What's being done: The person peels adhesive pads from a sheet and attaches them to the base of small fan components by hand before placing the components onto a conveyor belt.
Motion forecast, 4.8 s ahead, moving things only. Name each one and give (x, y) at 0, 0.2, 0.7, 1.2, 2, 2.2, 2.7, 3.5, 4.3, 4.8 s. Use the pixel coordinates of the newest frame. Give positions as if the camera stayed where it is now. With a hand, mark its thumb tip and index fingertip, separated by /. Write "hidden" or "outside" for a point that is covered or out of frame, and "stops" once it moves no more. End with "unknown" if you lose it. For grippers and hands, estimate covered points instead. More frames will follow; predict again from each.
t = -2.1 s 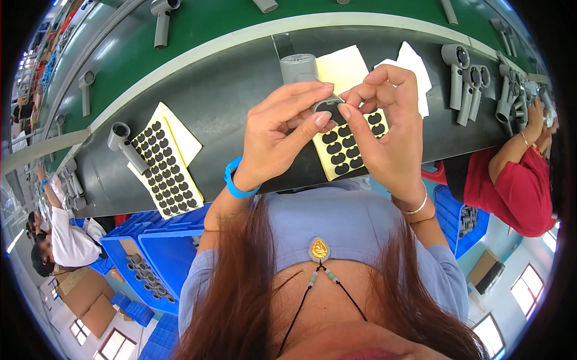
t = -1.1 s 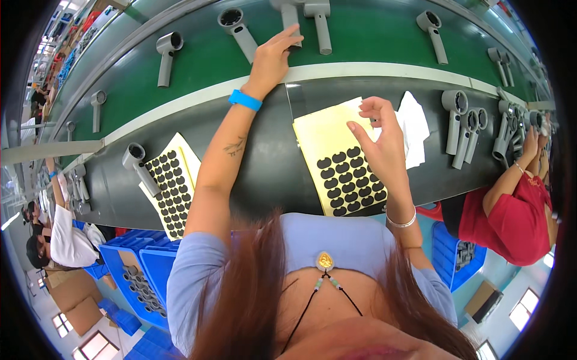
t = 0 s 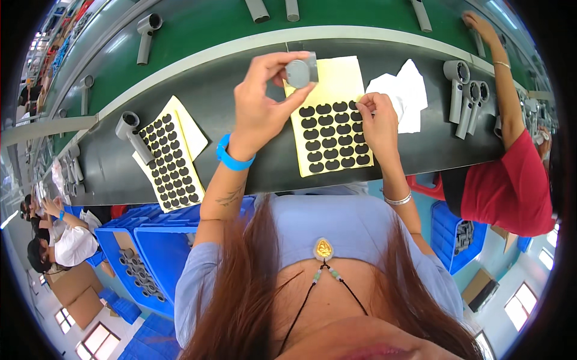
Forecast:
gray fan housing: (302, 71) (309, 74) (322, 78) (336, 81) (337, 82) (337, 83) (338, 85) (336, 86) (337, 86) (308, 15)
black adhesive pad: (355, 105) (362, 100) (311, 57) (367, 67) (375, 68) (377, 75) (376, 97) (378, 103) (384, 102) hidden
left hand: (310, 84)/(295, 55) (317, 90)/(307, 58) (322, 108)/(334, 84) (342, 118)/(353, 93) (342, 117)/(352, 95) (340, 118)/(352, 97) (344, 124)/(353, 100) (344, 119)/(351, 94) (350, 123)/(354, 101) (330, 56)/(321, 46)
right hand: (360, 106)/(364, 102) (368, 100)/(369, 100) (364, 108)/(387, 79) (366, 112)/(386, 88) (366, 112)/(387, 91) (365, 113)/(385, 92) (365, 116)/(385, 93) (370, 116)/(390, 99) (373, 114)/(395, 93) (351, 83)/(373, 64)

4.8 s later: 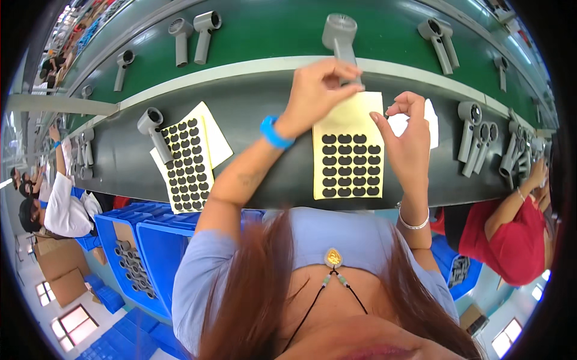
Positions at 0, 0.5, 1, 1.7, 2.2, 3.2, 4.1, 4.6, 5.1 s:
gray fan housing: (343, 47) (186, 53) stops
gray fan housing: (205, 34) (205, 34) (182, 39) (336, 111) (353, 113) (360, 113) (364, 120) (362, 124) (349, 121)
black adhesive pad: (360, 139) (360, 139) (360, 139) (358, 137) (371, 132) (368, 133) (372, 141) (371, 147) (359, 146)
left hand: (357, 88)/(351, 78) (267, 33)/(264, 13) (184, 55)/(173, 55) (327, 122)/(320, 90) (346, 144)/(352, 113) (351, 150)/(360, 120) (354, 152)/(361, 127) (354, 157)/(363, 130) (350, 151)/(357, 127)
right hand: (374, 117)/(395, 101) (371, 114)/(384, 100) (378, 135)/(380, 127) (369, 137)/(370, 134) (380, 139)/(397, 118) (375, 141)/(394, 121) (378, 144)/(398, 122) (378, 147)/(398, 125) (372, 140)/(399, 118)

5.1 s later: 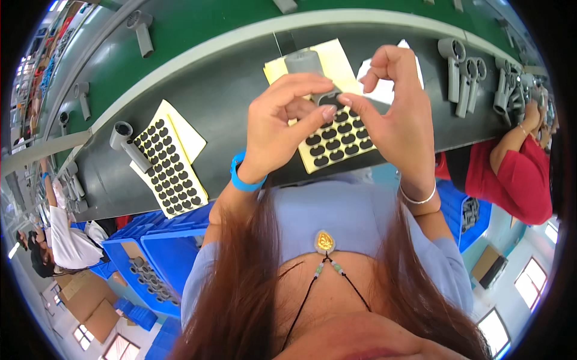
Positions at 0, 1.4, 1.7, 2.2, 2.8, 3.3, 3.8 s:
gray fan housing: (310, 73) (103, 61) stops
gray fan housing: (285, 5) (253, 17) (293, 64) (287, 91) (292, 92) stops
black adhesive pad: (317, 104) (317, 104) (330, 91) (320, 107) stops
left hand: (328, 111)/(330, 83) (256, 25)/outside (300, 71)/(300, 39) (313, 117)/(303, 80) (311, 128)/(320, 86) (310, 125)/(320, 85) (316, 121)/(323, 89)
right hand: (350, 94)/(375, 64) (327, 103)/(329, 101) (337, 91)/(338, 89) (337, 106)/(354, 70) (329, 112)/(344, 84) stops

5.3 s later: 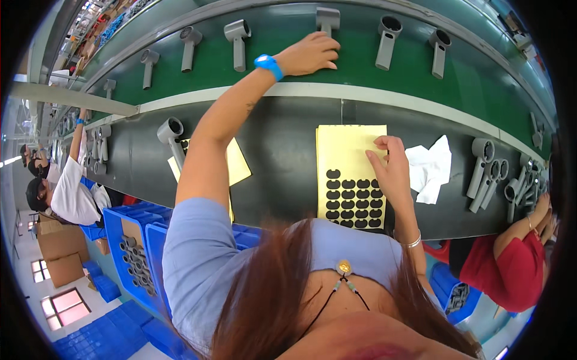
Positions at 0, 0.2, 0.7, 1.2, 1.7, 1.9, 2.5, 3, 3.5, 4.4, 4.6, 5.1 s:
gray fan housing: (327, 24) (225, 47) stops
gray fan housing: (238, 42) (236, 40) (260, 67) (331, 144) (347, 158) (348, 160) (349, 158) (349, 159) (349, 161) (364, 33) (370, 37) hidden
gray fan housing: (388, 40) (388, 40) (388, 40) (388, 40) (388, 40) (388, 40) (388, 40) (388, 40) (388, 40) (388, 40) (388, 40) (248, 42)
black adhesive pad: (334, 174) (334, 174) (334, 174) (334, 176) (363, 180) (362, 182) (363, 180) (363, 181) (362, 182) (357, 67) (355, 62) hidden
left hand: (332, 65)/(334, 55) (274, 54)/(268, 37) (240, 47)/(227, 25) (332, 151)/(332, 126) (349, 183)/(360, 151) (352, 186)/(364, 156) (352, 181)/(365, 158) (352, 182)/(366, 159) (352, 183)/(366, 162) (364, 72)/(368, 63) (359, 64)/(362, 51) (245, 42)/(232, 34)
right hand: (369, 152)/(377, 142) (373, 154)/(379, 146) (340, 172)/(342, 164) (343, 174)/(344, 170) (374, 178)/(390, 156) (374, 180)/(389, 159) (373, 180)/(388, 161) (373, 180)/(389, 163) (374, 184)/(390, 166) (373, 144)/(392, 128) (380, 147)/(394, 133) (381, 175)/(383, 167)

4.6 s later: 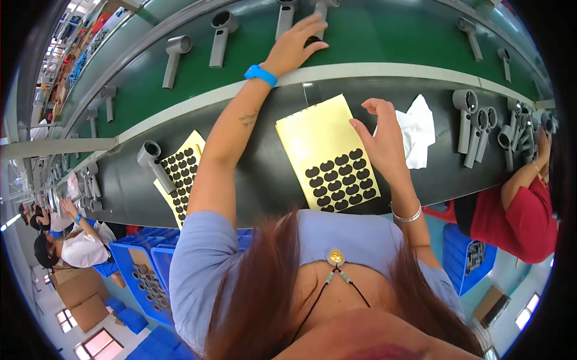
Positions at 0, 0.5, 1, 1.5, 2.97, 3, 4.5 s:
gray fan housing: (221, 36) (197, 48) (314, 150) (321, 152) (334, 163) stops
black adhesive pad: (356, 154) (356, 154) (356, 154) (358, 150) (348, 175) stops
left hand: (316, 43)/(317, 29) (199, 51)/(185, 46) (306, 142)/(295, 112) (323, 150)/(315, 125) (337, 173)/(336, 149) (337, 173)/(337, 149) (338, 178)/(339, 157)
right hand: (354, 122)/(367, 104) (364, 150)/(364, 142) (362, 151)/(363, 146) (370, 145)/(369, 145) (359, 162)/(376, 144) stops

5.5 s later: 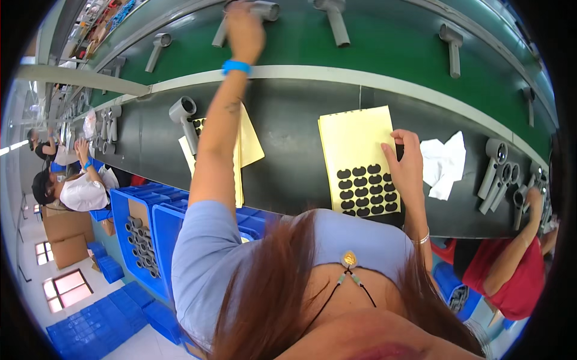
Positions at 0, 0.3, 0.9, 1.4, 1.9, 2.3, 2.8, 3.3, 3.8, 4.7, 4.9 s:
gray fan housing: (223, 29) (217, 25) (327, 104) (369, 149) (374, 149) (377, 153) (378, 153) (377, 155) (378, 154) (374, 148) (373, 137)
black adhesive pad: (337, 99) (315, 73) stops
black adhesive pad: (374, 168) (374, 168) (374, 168) (380, 172) (400, 187) (395, 186) (395, 185) (395, 187) (395, 185) (385, 173) (379, 158)
left hand: (258, 18)/(253, 8) (211, 42)/(201, 41) (296, 88)/(282, 53) (370, 156)/(375, 130) (371, 171)/(380, 149) (375, 181)/(385, 156) (374, 178)/(386, 156) (374, 180)/(387, 157) (376, 182)/(386, 156) (371, 176)/(377, 154) (367, 159)/(370, 137)
right hand: (387, 146)/(396, 135) (377, 158)/(385, 138) (380, 171)/(388, 160) (387, 168)/(390, 167) (404, 179)/(425, 159) (399, 178)/(418, 161) (397, 179)/(417, 163) (396, 179)/(416, 162) (398, 181)/(420, 161) (420, 155)/(442, 148) (410, 145)/(422, 142)

